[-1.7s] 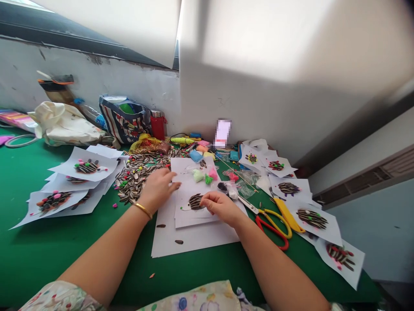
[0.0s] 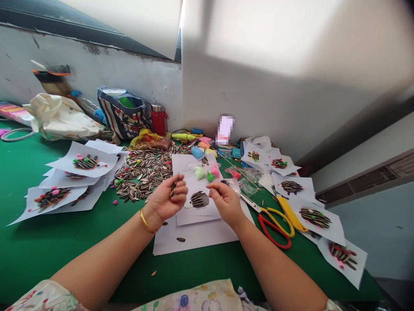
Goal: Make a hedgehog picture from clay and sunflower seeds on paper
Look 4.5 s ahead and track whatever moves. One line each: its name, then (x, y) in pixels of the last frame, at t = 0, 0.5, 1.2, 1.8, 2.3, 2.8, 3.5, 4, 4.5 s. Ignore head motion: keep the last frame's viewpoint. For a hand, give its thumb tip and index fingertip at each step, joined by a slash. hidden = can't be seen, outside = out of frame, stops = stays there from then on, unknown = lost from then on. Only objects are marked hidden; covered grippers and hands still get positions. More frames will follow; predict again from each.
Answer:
handful of sunflower seeds: (173, 187) (189, 205) (183, 195) (182, 194) (183, 194) (185, 197) (188, 204) (183, 197) (184, 197)
left hand: (180, 176)/(180, 177) (199, 189)/(199, 203) (191, 183)/(191, 191) (190, 182)/(190, 189) (189, 182)/(191, 189) (188, 180)/(196, 190) (200, 193)/(195, 199) (193, 184)/(192, 192) (193, 184)/(192, 191)
right hand: (212, 190)/(207, 187) (205, 195)/(205, 195) (208, 195)/(206, 197) (207, 195)/(205, 196) (207, 194)/(205, 196) (205, 194)/(200, 190) (204, 195)/(201, 195) (211, 192)/(209, 196) (207, 196)/(206, 199)

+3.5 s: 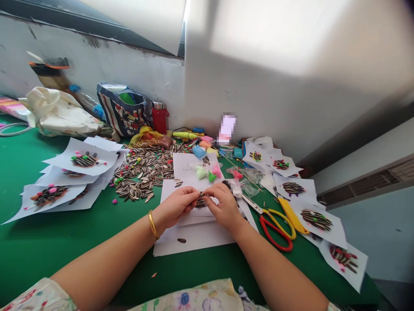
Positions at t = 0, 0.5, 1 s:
handful of sunflower seeds: (190, 205) (185, 197) (186, 197)
left hand: (202, 193)/(197, 200) (195, 184)/(194, 192) (195, 184)/(194, 191)

